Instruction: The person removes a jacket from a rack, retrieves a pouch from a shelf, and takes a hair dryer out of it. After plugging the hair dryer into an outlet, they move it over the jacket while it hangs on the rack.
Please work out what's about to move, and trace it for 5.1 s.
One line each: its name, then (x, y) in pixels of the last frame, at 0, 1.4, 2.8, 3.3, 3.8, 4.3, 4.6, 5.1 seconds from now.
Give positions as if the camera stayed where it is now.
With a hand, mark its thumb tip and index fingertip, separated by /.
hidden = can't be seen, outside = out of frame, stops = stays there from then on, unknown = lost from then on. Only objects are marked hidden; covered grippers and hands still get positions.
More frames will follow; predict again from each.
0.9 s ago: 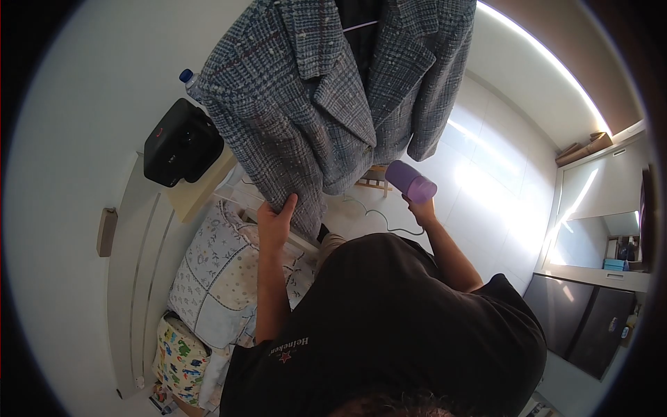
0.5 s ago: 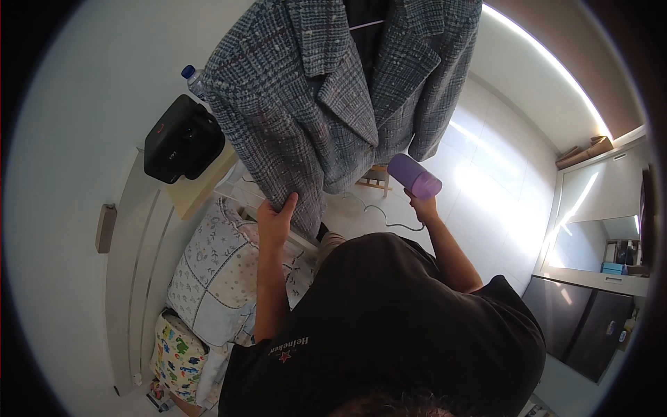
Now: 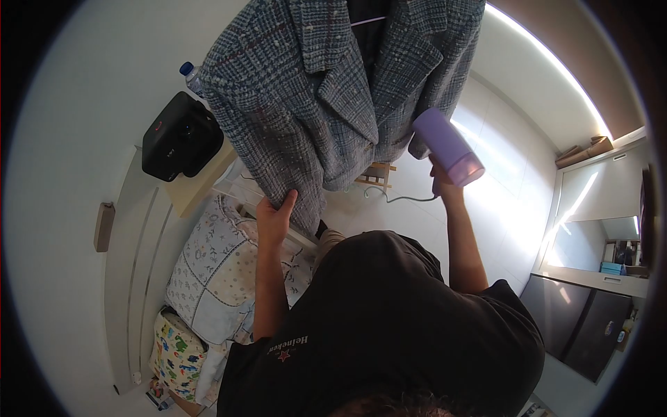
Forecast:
purple handheld steamer (hair dryer): (448, 148) (448, 176) (398, 158) (376, 128) (331, 168) (335, 202) (358, 184) (412, 172)
grey plaid jacket: (342, 92) (343, 92) (344, 91) (350, 60) (352, 72) (351, 72) (347, 72) (341, 83)
left hand: (293, 192)/(292, 189) (294, 190)/(294, 186) (299, 195)/(299, 194) (308, 215)/(305, 221) (305, 230)/(302, 227) (308, 233)/(307, 230) (301, 217)/(300, 212) (269, 159)/(246, 146)
right hand: (431, 156)/(433, 159) (436, 185)/(440, 188) (384, 175)/(389, 174) (361, 158)/(359, 148) (336, 186)/(326, 172) (343, 220)/(334, 204) (360, 201)/(350, 182) (399, 188)/(401, 185)

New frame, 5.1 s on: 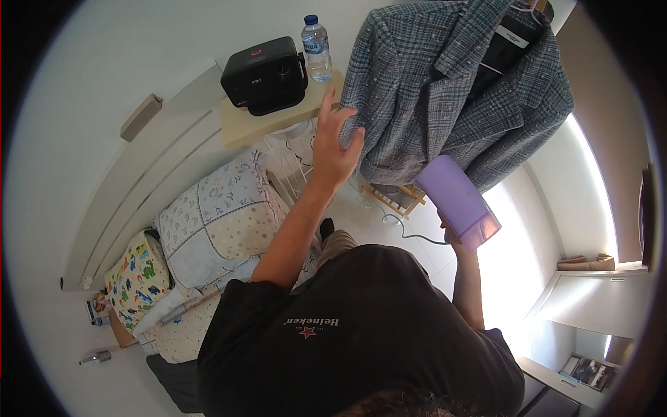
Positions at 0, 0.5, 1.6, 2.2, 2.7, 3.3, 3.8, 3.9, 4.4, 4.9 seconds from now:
left hand: (360, 129)/(350, 106) (385, 117)/(368, 102) (369, 122)/(366, 118) (366, 111)/(361, 109) (376, 97)/(372, 92) (383, 115)/(384, 111) (374, 138)/(372, 137) (373, 141)/(371, 141) (369, 161)/(369, 161) (354, 179)/(352, 180)

